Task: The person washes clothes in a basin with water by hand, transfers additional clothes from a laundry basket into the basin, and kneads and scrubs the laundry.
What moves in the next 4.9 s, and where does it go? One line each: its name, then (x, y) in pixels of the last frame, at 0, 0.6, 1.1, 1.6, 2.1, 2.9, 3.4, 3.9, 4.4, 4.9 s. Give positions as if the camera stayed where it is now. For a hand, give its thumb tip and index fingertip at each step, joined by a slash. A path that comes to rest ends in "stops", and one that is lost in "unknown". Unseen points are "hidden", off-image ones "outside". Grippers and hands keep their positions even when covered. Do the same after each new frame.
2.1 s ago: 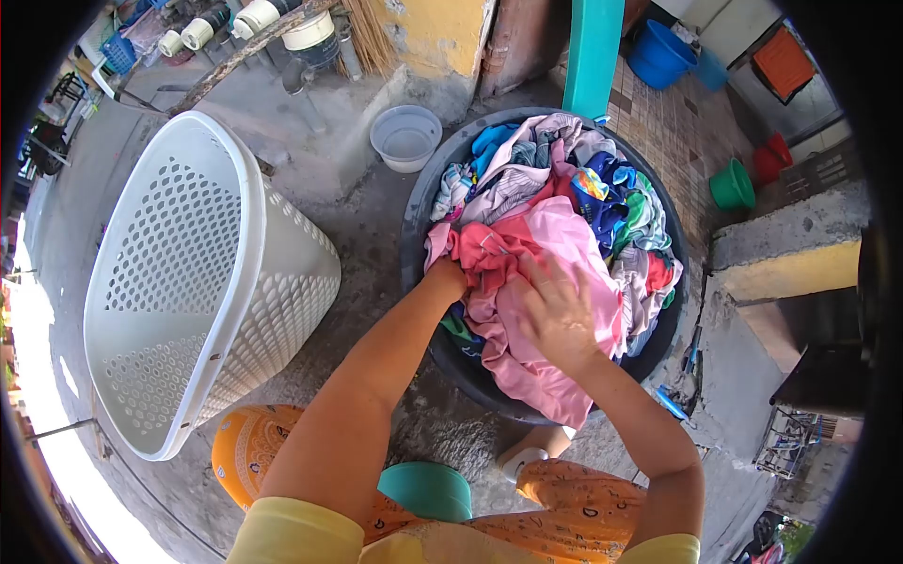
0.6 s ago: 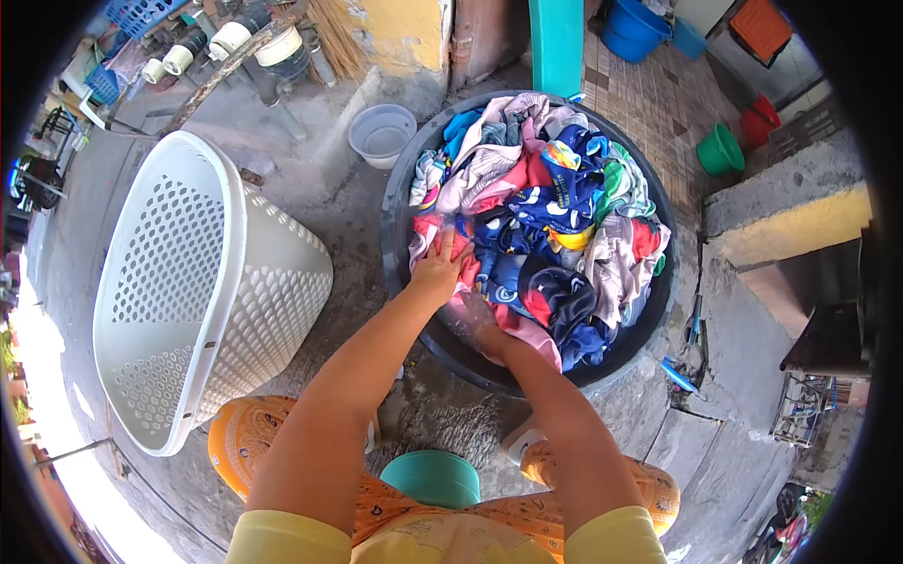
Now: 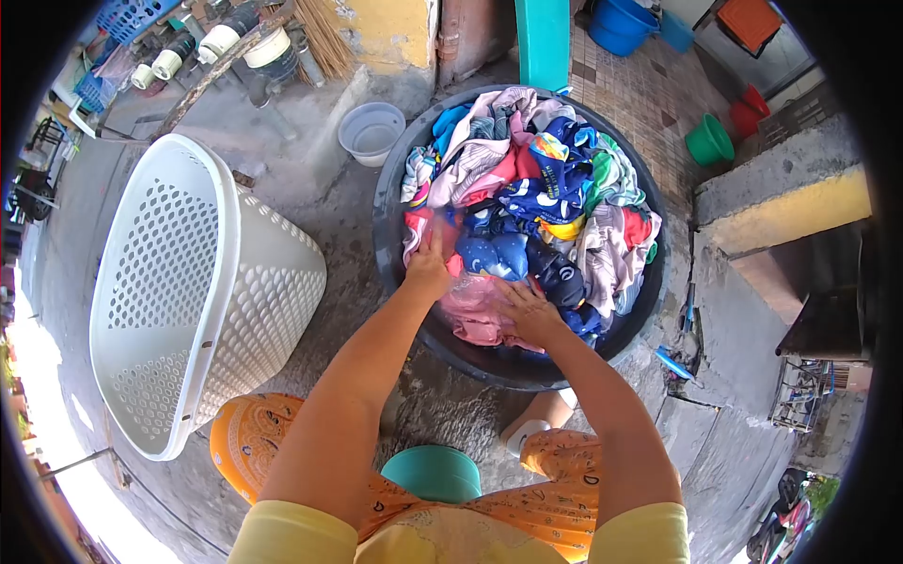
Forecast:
left hand: (440, 270)/(449, 231) (455, 274)/(471, 257) (451, 272)/(458, 244) (457, 290)/(466, 242) (437, 279)/(448, 251) (458, 285)/(462, 233) (488, 326)/(505, 277) (470, 310)/(474, 291) (483, 215)/(491, 166) (450, 221)/(451, 194)
right hand: (502, 335)/(495, 304) (511, 317)/(498, 301) (464, 315)/(463, 274) (470, 316)/(469, 281) (475, 323)/(467, 288) (526, 324)/(526, 300) (526, 313)/(527, 298) (551, 292)/(556, 280) (532, 286)/(583, 275) (563, 276)/(563, 278)

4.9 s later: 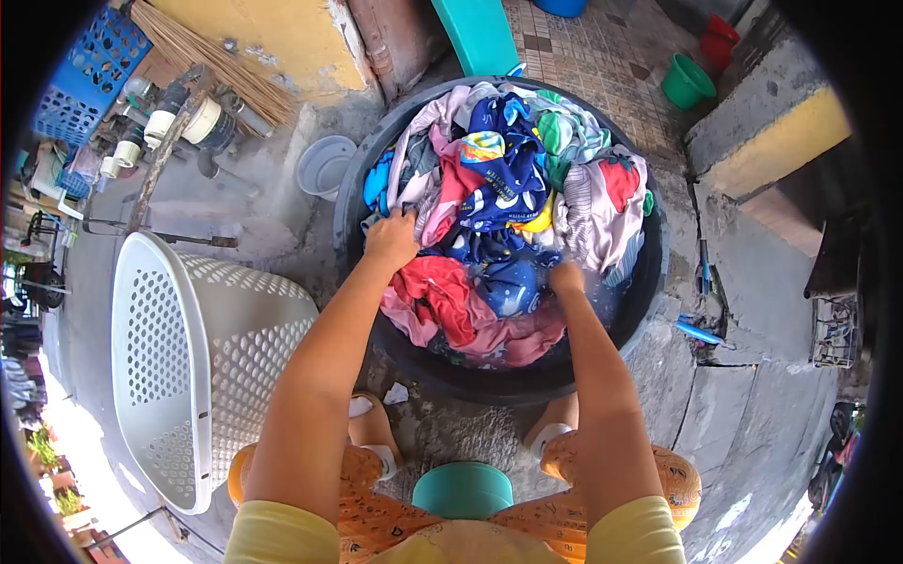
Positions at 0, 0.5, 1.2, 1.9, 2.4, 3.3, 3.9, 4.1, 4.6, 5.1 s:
pile of wet multicolored clothes: (502, 219) (487, 232) (505, 244) (504, 226) (494, 225) (491, 218) (496, 215) (490, 215) (494, 218) (497, 223)
left hand: (414, 243)/(410, 214) (478, 333)/(457, 310) (508, 359)/(531, 314) (498, 344)/(516, 310) (488, 331)/(502, 306) (431, 264)/(424, 246) (423, 264)/(412, 242) (426, 239)/(416, 196) (429, 246)/(421, 231) (454, 294)/(444, 227)
right hand: (553, 268)/(556, 270) (570, 216)/(568, 210) (557, 362)/(552, 290) (561, 300)/(572, 255) (451, 267)/(444, 219) (457, 256)/(458, 226) (439, 206)/(443, 198) (442, 204)/(447, 204) (442, 249)/(447, 205) (467, 239)/(483, 233)

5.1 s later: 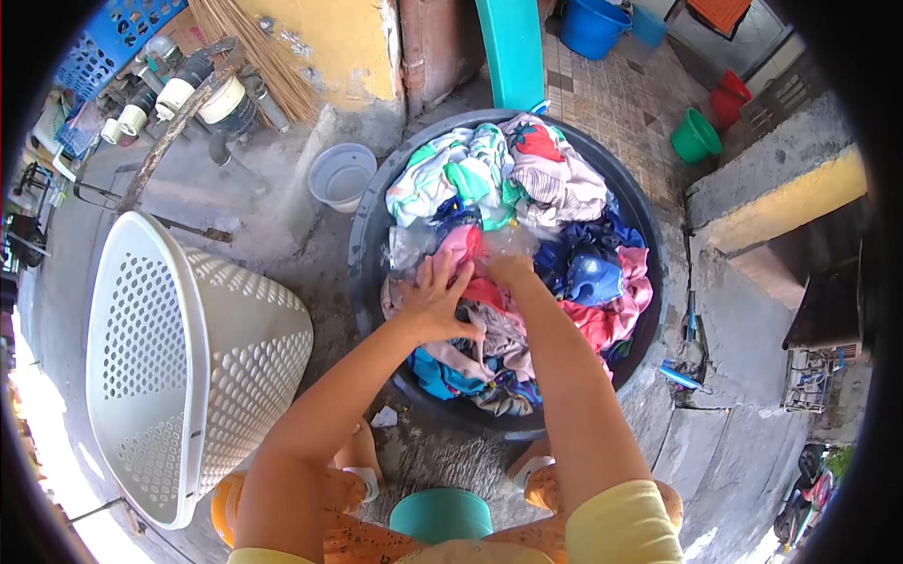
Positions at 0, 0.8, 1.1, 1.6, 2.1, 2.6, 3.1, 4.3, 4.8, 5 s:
pile of wet multicolored clothes: (515, 261) (513, 266) (518, 266) (534, 283) (533, 269) (529, 269) (527, 262) (509, 280) (510, 288) (514, 288)
left hand: (470, 328)/(468, 261) (455, 331)/(450, 300) (482, 359)/(464, 299) (502, 390)/(503, 328) (497, 377)/(504, 320) (493, 369)/(501, 319) (501, 380)/(503, 319) (431, 230)/(420, 234) (429, 290)/(423, 287) (440, 316)/(435, 309)
right hand: (479, 271)/(493, 267) (498, 375)/(481, 334) (498, 353)/(495, 335) (532, 384)/(570, 329) (550, 357)/(568, 313) (545, 357)/(568, 310) (546, 357)/(570, 304) (488, 213)/(499, 209) (456, 246)/(462, 226) (449, 273)/(459, 244)

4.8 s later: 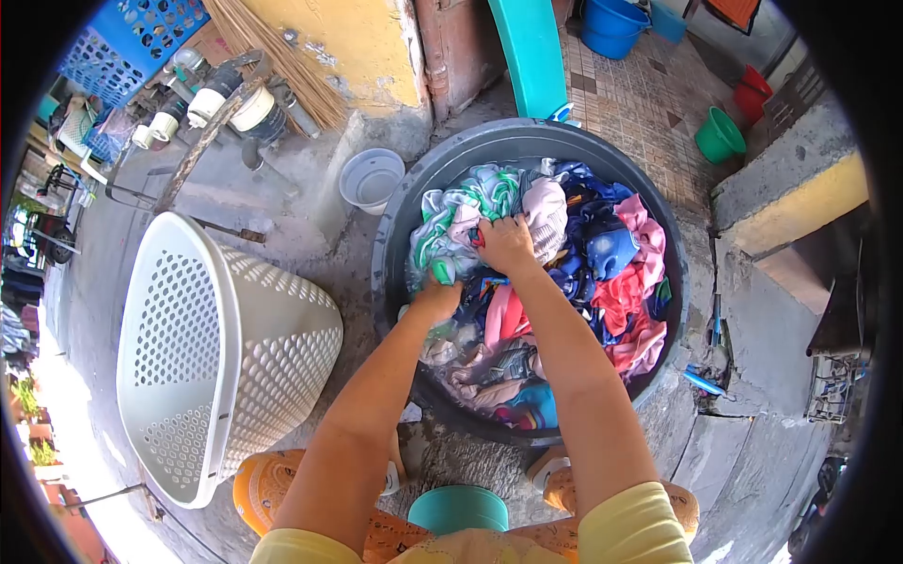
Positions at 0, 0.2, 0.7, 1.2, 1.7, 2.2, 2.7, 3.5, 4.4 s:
left hand: (454, 290)/(449, 287) (464, 315)/(460, 309) (461, 393)/(481, 313) (452, 351)/(471, 298) (452, 352)/(470, 299) (487, 240)/(486, 199) (453, 216)/(460, 193) (468, 253)/(476, 235) (496, 283)/(484, 255)
right hand: (480, 247)/(486, 228) (473, 274)/(483, 245) (486, 399)/(490, 339) (492, 363)/(486, 321) (492, 257)/(508, 201) (489, 197)/(509, 185) (478, 197)/(496, 192) (583, 178)/(593, 165) (557, 227)/(560, 217)

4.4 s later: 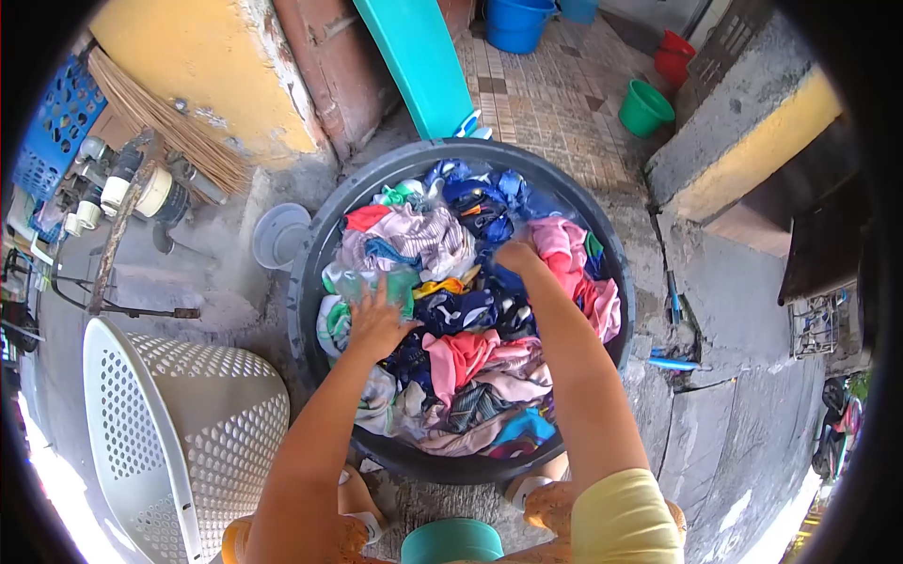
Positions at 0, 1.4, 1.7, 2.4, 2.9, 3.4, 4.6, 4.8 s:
pile of wet multicolored clothes: (463, 307) (465, 311) (467, 308) (468, 309) (464, 313) (461, 323) (463, 340) (461, 326)
left hand: (417, 326)/(401, 298) (426, 345)/(420, 312) (422, 341)/(416, 306) (435, 359)/(433, 326) (432, 361)/(433, 324) (427, 351)/(425, 330) (397, 441)/(406, 374) (402, 436)/(410, 374)
right hand: (483, 244)/(485, 232) (537, 241)/(542, 226) (518, 292)/(533, 266) (560, 275)/(564, 274) (544, 312)/(558, 289) (528, 363)/(557, 333) (495, 454)/(464, 435) (478, 447)/(448, 438)

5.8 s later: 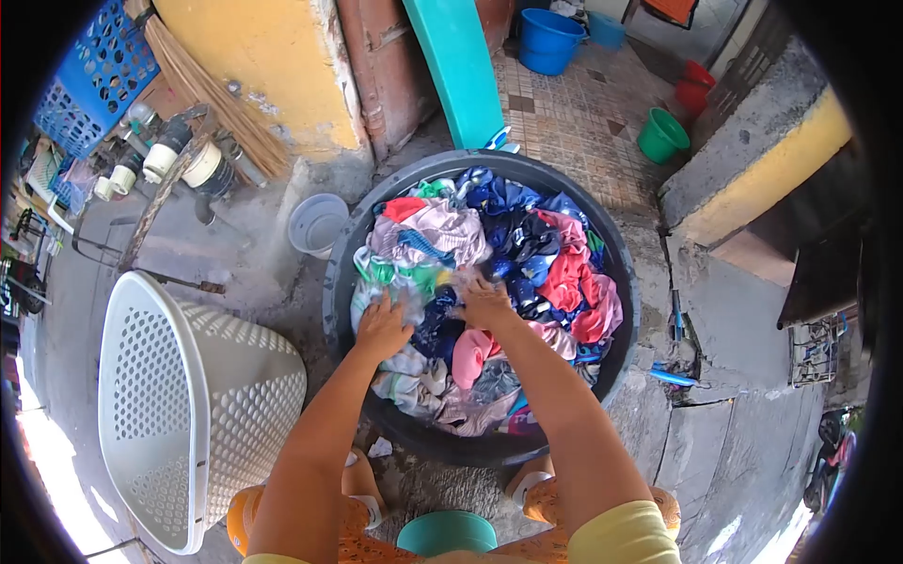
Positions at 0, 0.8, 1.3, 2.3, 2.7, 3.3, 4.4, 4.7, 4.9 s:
pile of wet multicolored clothes: (483, 300) (479, 299) (477, 301) (473, 302) (474, 308) (484, 312) (494, 313) (498, 320) (493, 312)
left hand: (410, 327)/(403, 291) (420, 280)/(405, 245) (430, 284)/(423, 253) (420, 308)/(428, 279) (413, 305)/(426, 284) (428, 392)/(433, 356) (459, 405)/(466, 381) (492, 390)/(490, 349) (492, 397)/(485, 347)
right hand: (452, 309)/(453, 277) (485, 263)/(492, 236) (487, 255)/(491, 238) (440, 258)/(444, 236) (465, 331)/(458, 290) (466, 348)/(476, 318) (534, 385)/(532, 366) (552, 366)/(570, 334) (551, 363)/(552, 345)

